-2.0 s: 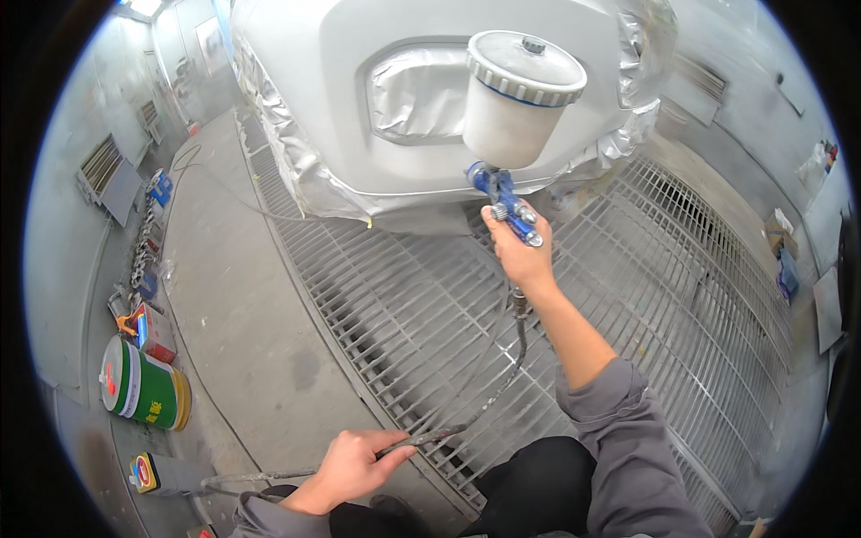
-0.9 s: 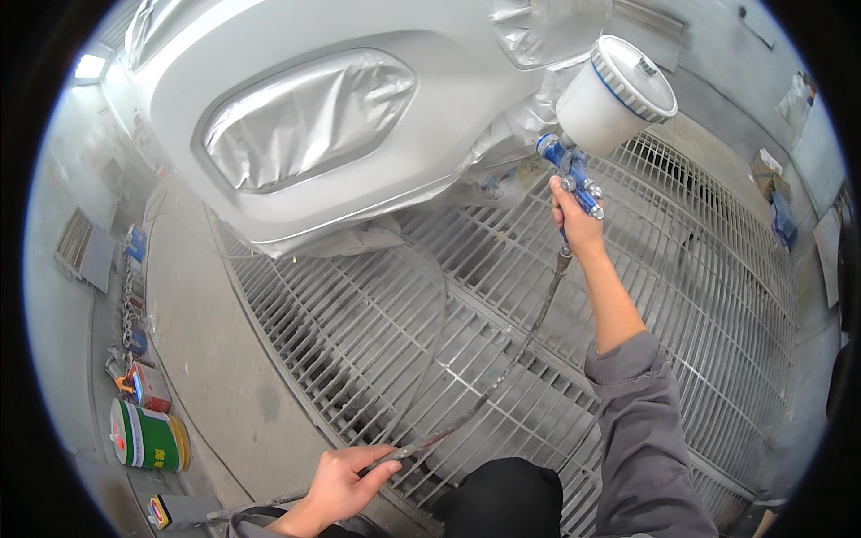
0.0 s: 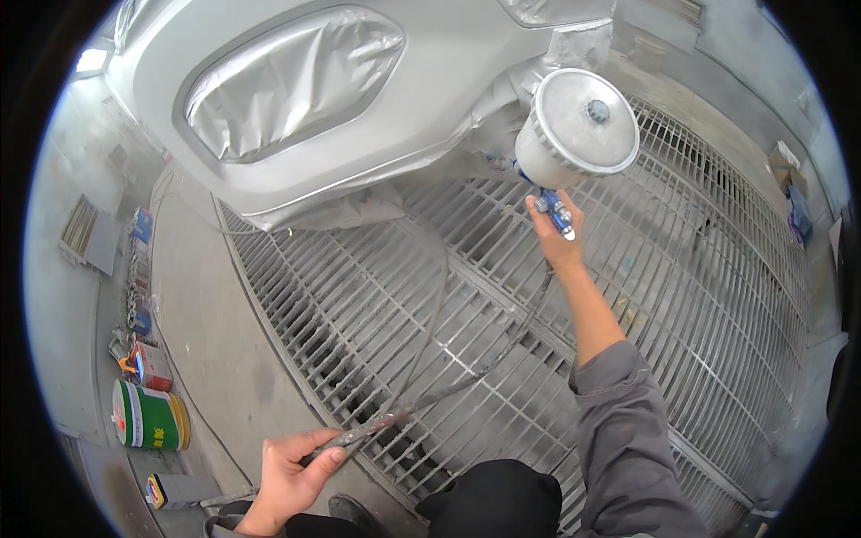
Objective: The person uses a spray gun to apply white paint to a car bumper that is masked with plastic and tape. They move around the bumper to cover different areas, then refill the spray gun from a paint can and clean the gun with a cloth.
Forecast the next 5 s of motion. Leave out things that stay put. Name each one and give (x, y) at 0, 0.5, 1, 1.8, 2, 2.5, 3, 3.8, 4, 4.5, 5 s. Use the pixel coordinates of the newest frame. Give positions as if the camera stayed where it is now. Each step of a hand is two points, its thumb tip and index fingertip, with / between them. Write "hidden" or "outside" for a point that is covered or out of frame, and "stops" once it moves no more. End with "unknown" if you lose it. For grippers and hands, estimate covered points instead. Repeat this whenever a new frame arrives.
blue spray gun with white cup: (546, 192) (398, 254) (248, 288) (519, 192) (573, 151) (666, 129) (629, 223) hidden hidden hidden (673, 51)
grey air hose: (471, 381) (330, 423) (257, 425) (428, 402) (481, 359) (476, 296) (397, 441) (794, 453) hidden (797, 400) (768, 204)
left hand: (344, 453)/(339, 438) (269, 476)/(266, 461) (219, 473)/(228, 464) (328, 464)/(328, 451) (359, 450)/(355, 436) (327, 429)/(318, 412) (267, 472)/(263, 457) unknown
right hand: (528, 199)/(541, 208) (378, 263)/(394, 266) (244, 301)/(252, 289) (501, 209)/(510, 218) (555, 167)/(560, 181) (650, 129)/(645, 131) (604, 258)/(605, 234) unknown

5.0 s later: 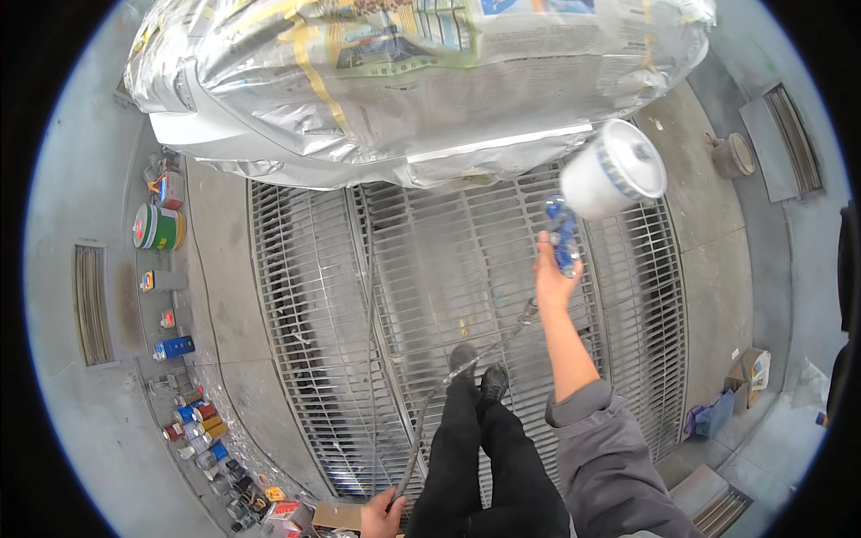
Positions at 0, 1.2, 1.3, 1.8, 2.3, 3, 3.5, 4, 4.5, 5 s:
blue spray gun with white cup: (562, 226) (699, 172) (728, 170) (797, 115) hidden hidden (758, 51) (752, 58) (746, 43) (745, 29)
grey air hose: (437, 386) (588, 285) (617, 281) (724, 245) (745, 208) (740, 200) (743, 206) (729, 207) (745, 174) (746, 146)
left hand: (404, 501)/(402, 499) (584, 397)/(570, 399) (602, 391)/(586, 395) (675, 339)/(664, 349) (734, 332)/(725, 332) (734, 337)/(728, 340) (742, 320)/(734, 322) (750, 312)/(742, 314) (756, 268)/(749, 267) (758, 232)/(752, 227)
right hand: (538, 239)/(543, 238) (691, 179)/(686, 181) (721, 177)/(714, 176) (796, 127)/(793, 129) (779, 53)/(779, 62) (777, 45)/(777, 54) (762, 68)/(761, 71) (757, 76)/(756, 82) (749, 55)/(751, 61) (744, 37)/(747, 45)

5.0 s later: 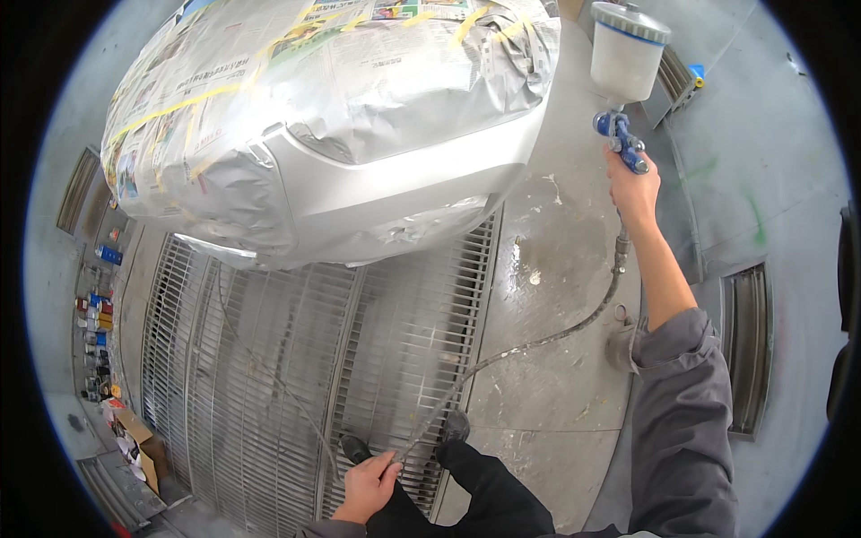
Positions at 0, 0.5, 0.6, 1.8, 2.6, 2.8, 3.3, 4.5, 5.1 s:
blue spray gun with white cup: (618, 128) (441, 204) (406, 217) (600, 210) (340, 280) (292, 292) (378, 282) (399, 284) (283, 305)
grey air hose: (518, 350) (443, 401) (431, 409) (494, 378) (428, 392) (414, 387) (428, 383) (409, 376) (352, 381)
left hand: (399, 464)/(395, 451) (349, 483)/(345, 475) (341, 485)/(337, 478) (387, 419)/(383, 412) (363, 421)/(359, 416) (359, 418)/(358, 414) (369, 416)/(367, 412) (375, 415)/(368, 413) (353, 417)/(346, 416)
right hand: (606, 146)/(615, 164) (432, 241)/(444, 239) (400, 257)/(414, 250) (584, 217)/(588, 228) (343, 299)/(352, 283) (299, 311)/(307, 295) (374, 295)/(385, 300) (394, 296)/(403, 294) (286, 318)/(292, 312)

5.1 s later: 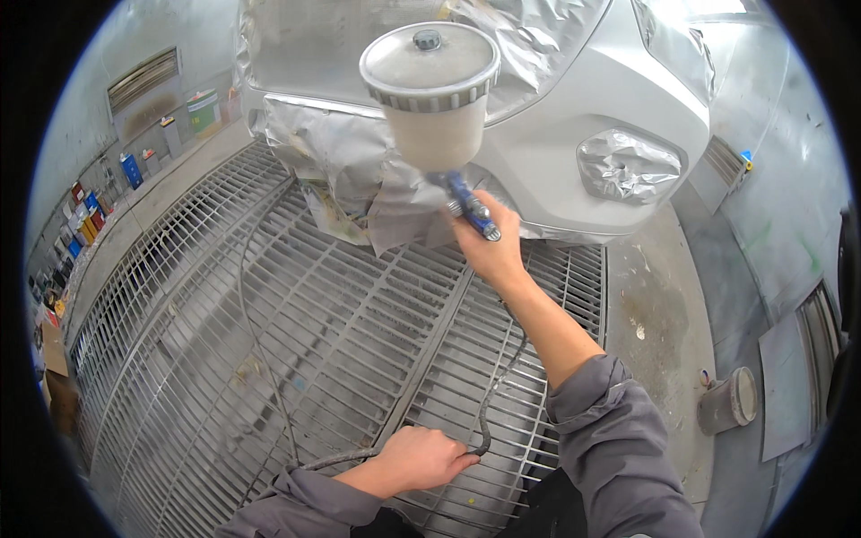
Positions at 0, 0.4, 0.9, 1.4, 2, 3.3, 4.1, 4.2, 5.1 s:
blue spray gun with white cup: (456, 187) (565, 208) (704, 226) (665, 235) (466, 197) (698, 261) (503, 219) (474, 208) (589, 290)
grey air hose: (490, 391) (520, 387) (594, 370) (578, 387) (452, 391) (606, 386) (457, 383) (433, 378) (553, 399)
left hand: (477, 462)/(448, 463) (490, 458)/(465, 459) (519, 453)/(495, 452) (528, 451)/(499, 456) (457, 463)/(426, 467) (540, 445)/(514, 448) (463, 458)/(433, 469) (451, 459)/(423, 469) (524, 453)/(501, 458)
right hand: (446, 215)/(458, 212) (550, 228)/(555, 235) (690, 232)/(686, 246) (649, 248)/(649, 258) (450, 219)/(460, 224) (682, 269)/(678, 279) (485, 240)/(488, 248) (455, 230)/(459, 236) (572, 302)/(573, 311)

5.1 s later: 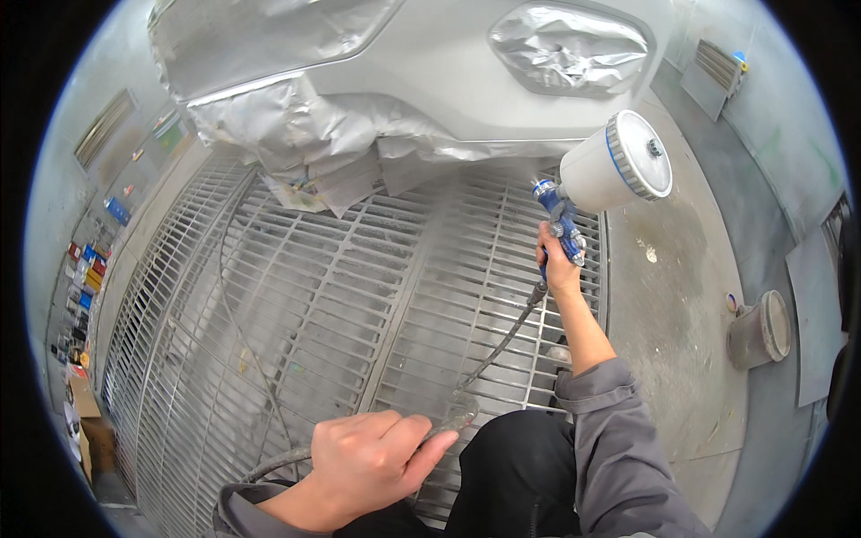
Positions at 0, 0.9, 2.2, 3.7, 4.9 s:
blue spray gun with white cup: (558, 208) (677, 198) (580, 212) (676, 180) (693, 141)
grey air hose: (487, 360) (589, 276) (296, 303) (720, 271) (709, 304)
left hand: (448, 434)/(415, 441) (535, 389)/(508, 382) (274, 401)/(264, 390) (702, 343)/(684, 346) (683, 346)/(665, 353)
right hand: (538, 226)/(543, 237) (658, 196)/(653, 207) (565, 212)/(555, 221) (697, 199)/(692, 179) (705, 166)/(689, 139)

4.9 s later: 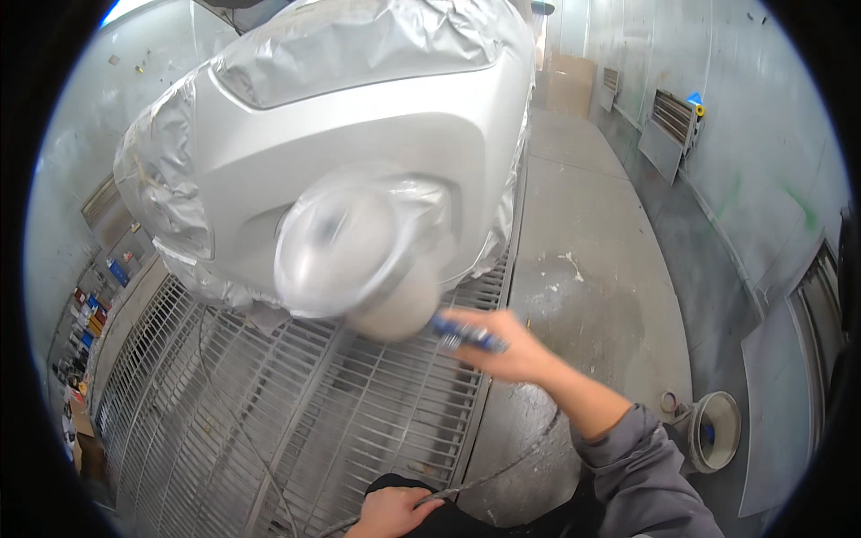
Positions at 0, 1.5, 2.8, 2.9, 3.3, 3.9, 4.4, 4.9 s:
blue spray gun with white cup: (441, 323) (577, 13) (586, 81) (587, 81) (599, 80) (583, 113) (587, 98) (591, 129)
grey air hose: (511, 465) (612, 292) (615, 252) (620, 258) (633, 285) (614, 308) (599, 268) (602, 297)
left hand: (440, 503)/(431, 501) (581, 454)/(568, 454) (611, 371)/(600, 363) (614, 379)/(603, 369) (609, 422)/(601, 414) (609, 425)/(600, 421) (603, 381)/(592, 373) (595, 403)/(583, 398)
right hand: (453, 351)/(440, 320) (595, 38)/(578, 48) (586, 93)/(589, 102) (590, 94)/(592, 102) (605, 99)/(606, 108) (587, 135)/(591, 145) (582, 110)/(586, 121) (590, 147)/(595, 160)

